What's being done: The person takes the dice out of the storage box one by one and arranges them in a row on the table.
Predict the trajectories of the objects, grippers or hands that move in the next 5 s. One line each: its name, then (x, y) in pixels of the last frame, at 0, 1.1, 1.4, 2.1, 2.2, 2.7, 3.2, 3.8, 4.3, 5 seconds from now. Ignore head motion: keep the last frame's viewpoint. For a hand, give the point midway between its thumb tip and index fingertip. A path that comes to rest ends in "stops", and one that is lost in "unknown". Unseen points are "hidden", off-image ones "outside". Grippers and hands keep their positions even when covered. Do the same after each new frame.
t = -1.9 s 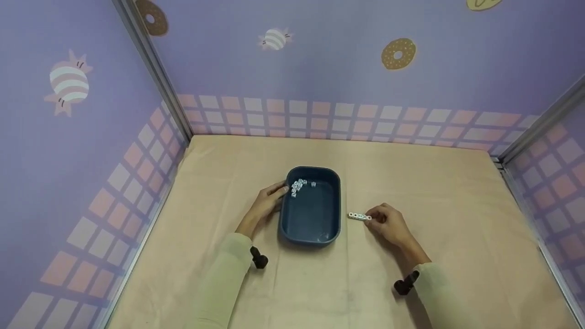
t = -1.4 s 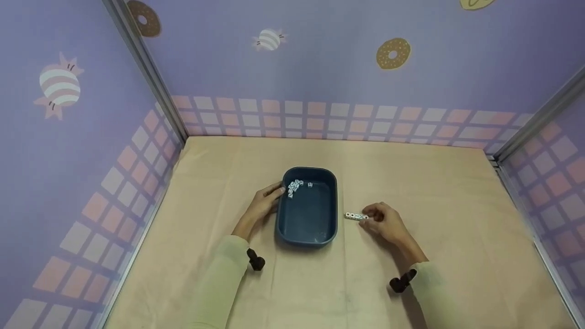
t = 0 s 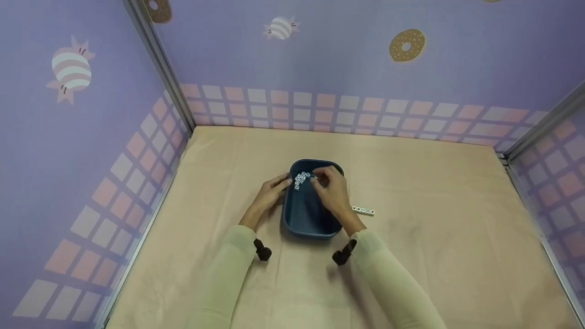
small white die: (297, 187) (296, 189) (297, 190) (296, 195) (296, 195) (296, 195) (296, 195) (296, 199) (348, 189) (378, 212)
right hand: (310, 172) (293, 184) (293, 186) (293, 191) (293, 192) (294, 192) (293, 192) (292, 194) (344, 188) (374, 210)

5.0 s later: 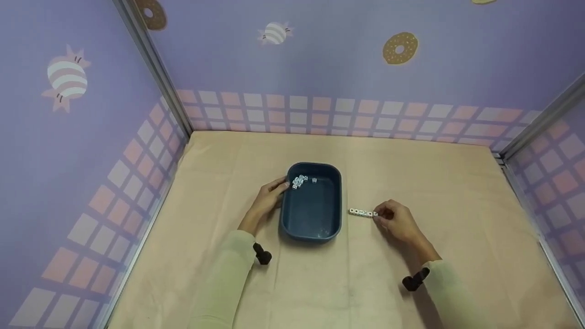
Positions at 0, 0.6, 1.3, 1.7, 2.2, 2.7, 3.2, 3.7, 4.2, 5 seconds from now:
right hand: (372, 212) (367, 211) (367, 211) (355, 194) (308, 174) (293, 176) (290, 185) (290, 186) (292, 190) (291, 194)

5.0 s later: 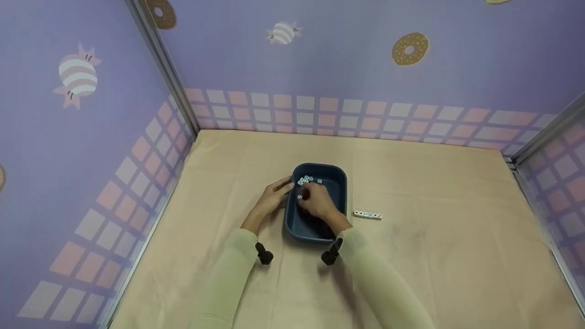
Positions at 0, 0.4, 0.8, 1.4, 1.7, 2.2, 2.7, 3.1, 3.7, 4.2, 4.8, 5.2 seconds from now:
small white die: (300, 196) (318, 198) (370, 196) (386, 217) stops
small white die: (319, 181) (319, 181) (319, 181) (319, 181) (319, 181) (319, 181) (319, 181) (319, 181) hidden hidden (316, 183) (312, 190)
right hand: (296, 195) (314, 195) (365, 193) (382, 214) (379, 214) (377, 214) (375, 206) (344, 179) (310, 172) (310, 175) (310, 181) (307, 186)

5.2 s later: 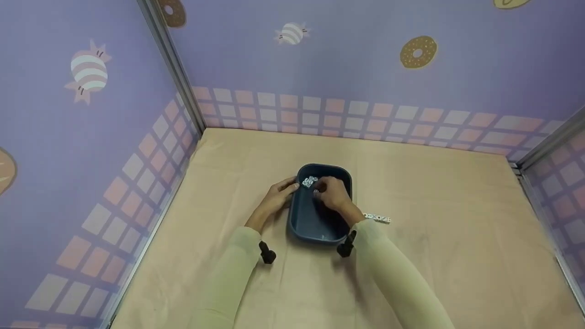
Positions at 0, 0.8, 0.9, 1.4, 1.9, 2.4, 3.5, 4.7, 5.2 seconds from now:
small white die: (316, 191) (314, 194) (313, 189) (352, 197) (393, 213) (394, 220) stops
right hand: (312, 187) (309, 190) (309, 190) (346, 195) (388, 210) (388, 216) (384, 217) (313, 172) (308, 177)

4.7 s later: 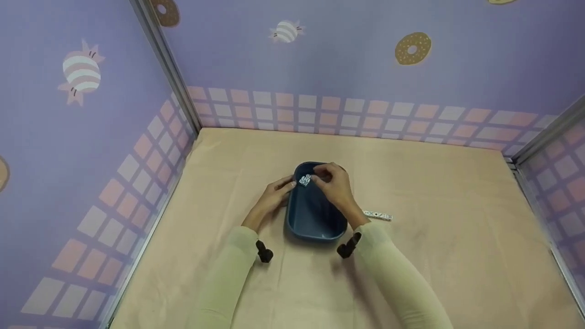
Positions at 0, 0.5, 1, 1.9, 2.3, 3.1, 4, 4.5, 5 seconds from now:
small white die: hidden hidden hidden hidden (306, 193) (306, 196) (307, 189) (351, 191) (397, 211)
right hand: (310, 170) (305, 175) (303, 182) (301, 184) (302, 191) (303, 192) (303, 186) (346, 189) (392, 208)

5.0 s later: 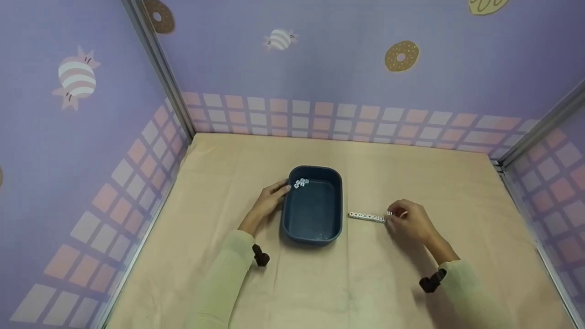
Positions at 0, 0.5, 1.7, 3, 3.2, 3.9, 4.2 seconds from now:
right hand: (384, 210) (383, 217) (379, 216) (295, 180) (294, 182) (292, 186) (293, 192)

